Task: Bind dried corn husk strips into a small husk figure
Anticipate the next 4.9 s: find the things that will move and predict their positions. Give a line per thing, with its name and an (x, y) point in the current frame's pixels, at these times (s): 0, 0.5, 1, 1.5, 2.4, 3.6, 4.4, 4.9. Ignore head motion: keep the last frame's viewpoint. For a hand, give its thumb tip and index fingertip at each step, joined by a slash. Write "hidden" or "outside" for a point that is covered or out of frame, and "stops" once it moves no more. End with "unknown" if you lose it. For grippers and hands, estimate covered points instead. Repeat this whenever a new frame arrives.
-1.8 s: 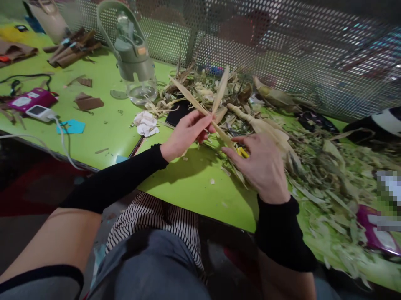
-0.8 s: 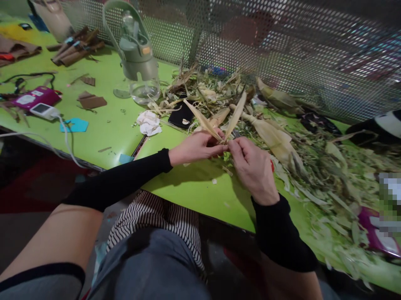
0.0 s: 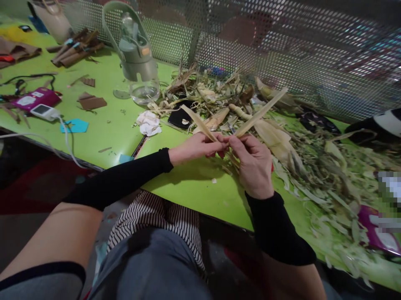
knotted corn husk strips: (227, 140) (227, 146) (218, 150) (226, 135) (230, 142) (224, 136) (227, 138) (227, 139)
left hand: (230, 145)/(224, 149) (223, 153)/(231, 153) (230, 167)/(224, 170) (227, 133)/(224, 136) (231, 141)/(223, 145) (225, 136)/(227, 128) (223, 140)/(231, 138) (232, 144)/(229, 146)
right hand: (229, 135)/(225, 142) (245, 132)/(250, 120) (217, 142)/(217, 153) (225, 139)/(226, 142) (233, 132)/(237, 142) (216, 149)/(224, 161) (232, 132)/(232, 146) (227, 135)/(228, 133)

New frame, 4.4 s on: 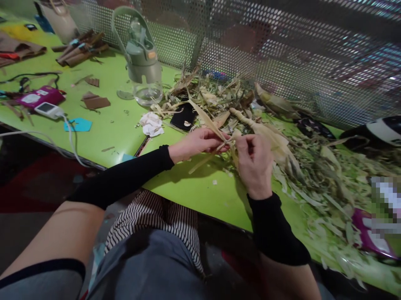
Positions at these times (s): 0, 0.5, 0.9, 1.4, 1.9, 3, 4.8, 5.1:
knotted corn husk strips: (228, 141) (228, 142) (227, 143) (226, 142) (224, 136) (213, 132) (224, 141) (224, 135)
left hand: (224, 143)/(232, 141) (233, 147)/(230, 148) (236, 149)/(226, 148) (240, 152)/(229, 144) (234, 139)/(227, 142) (219, 129)/(218, 130) (226, 156)/(220, 153) (234, 140)/(223, 144)
right hand: (234, 135)/(233, 149) (229, 137)/(229, 136) (229, 137)/(228, 146) (230, 139)/(231, 145) (224, 141)/(230, 156) (207, 154)/(203, 147) (224, 142)/(227, 143) (228, 138)/(227, 146)

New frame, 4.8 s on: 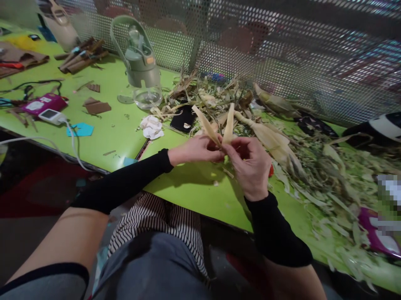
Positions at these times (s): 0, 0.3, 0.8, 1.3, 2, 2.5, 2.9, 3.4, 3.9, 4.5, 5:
knotted corn husk strips: (223, 142) (223, 136) (224, 136) (228, 138) (225, 141) (226, 152) (219, 151) (219, 155) (220, 151) (220, 147) (221, 151)
left hand: (225, 156)/(220, 154) (233, 141)/(222, 145) (229, 140)/(222, 146) (233, 145)/(225, 152) (232, 144)/(221, 160) (225, 154)/(218, 167) (222, 145)/(221, 155) (224, 141)/(219, 152) (224, 143)/(223, 155) (221, 143)/(222, 154) (214, 160)/(225, 162)
right hand: (223, 143)/(226, 144) (226, 138)/(227, 147) (238, 137)/(260, 123) (229, 140)/(229, 144) (221, 145)/(224, 144) (235, 139)/(224, 135) (221, 155)/(217, 151) (221, 160)/(216, 152) (220, 153)/(218, 149) (224, 150)/(217, 148) (223, 154)/(223, 159)

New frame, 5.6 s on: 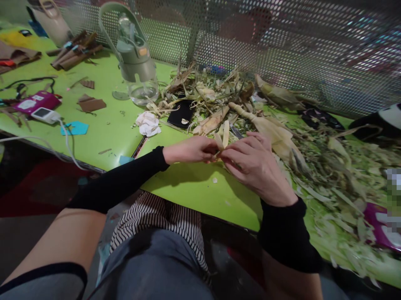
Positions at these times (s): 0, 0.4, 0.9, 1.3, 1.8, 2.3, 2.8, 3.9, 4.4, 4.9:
knotted corn husk strips: (222, 148) (224, 144) (225, 129) (226, 129) (224, 127) (217, 123) (228, 153) (232, 155) (229, 140) (235, 142)
left hand: (214, 159)/(218, 161) (214, 153)/(222, 151) (226, 137)/(225, 137) (228, 132)/(227, 131) (220, 132)/(228, 128) (223, 126)/(218, 128) (230, 154)/(219, 163) (232, 167)/(227, 169) (232, 140)/(224, 142) (227, 138)/(223, 142)
right hand: (220, 157)/(219, 161) (225, 147)/(224, 145) (226, 142)/(226, 142) (207, 145)/(207, 157) (228, 131)/(220, 145) (253, 127)/(233, 143) (247, 124)/(234, 137) (238, 129)/(230, 140) (230, 131)/(230, 139) (246, 127)/(246, 142)

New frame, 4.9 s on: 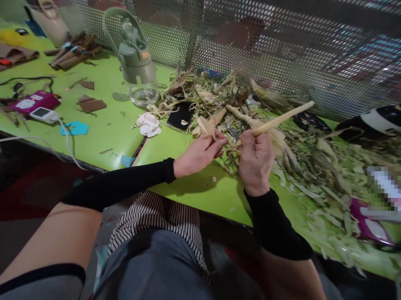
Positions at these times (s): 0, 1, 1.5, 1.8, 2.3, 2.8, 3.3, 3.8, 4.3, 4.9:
knotted corn husk strips: (233, 142) (232, 144) (229, 144) (229, 139) (226, 137) (222, 137) (222, 137) (220, 138) (223, 139) (216, 134)
left hand: (225, 139)/(222, 143) (231, 143)/(230, 141) (233, 146)/(227, 140) (224, 132)/(230, 136) (223, 140)/(225, 132) (223, 137)/(225, 133) (224, 139)/(222, 137) (221, 140)/(219, 138) (216, 143)/(221, 140) (221, 133)/(218, 132)
right hand: (244, 128)/(243, 142) (230, 143)/(231, 146) (228, 135)/(223, 139) (240, 129)/(241, 141) (211, 148)/(219, 159) (204, 154)/(214, 165) (222, 139)/(224, 148) (221, 141)/(225, 154) (220, 136)/(221, 142) (215, 145)/(211, 145)

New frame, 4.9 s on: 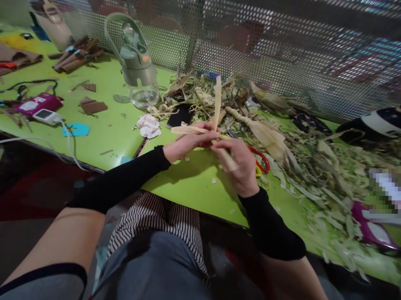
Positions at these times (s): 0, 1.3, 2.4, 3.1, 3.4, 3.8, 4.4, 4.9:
knotted corn husk strips: (216, 136) (231, 140) hidden hidden (234, 141) (230, 143) (220, 141) (225, 142)
left hand: (220, 134)/(217, 133) (219, 139)/(228, 133) (210, 140)/(209, 145) (210, 130)/(223, 113) (228, 152)/(240, 141) (226, 134)/(233, 140) (219, 136)/(227, 136) (227, 142)/(225, 142)
right hand: (214, 147)/(211, 147) (229, 137)/(226, 139) unknown

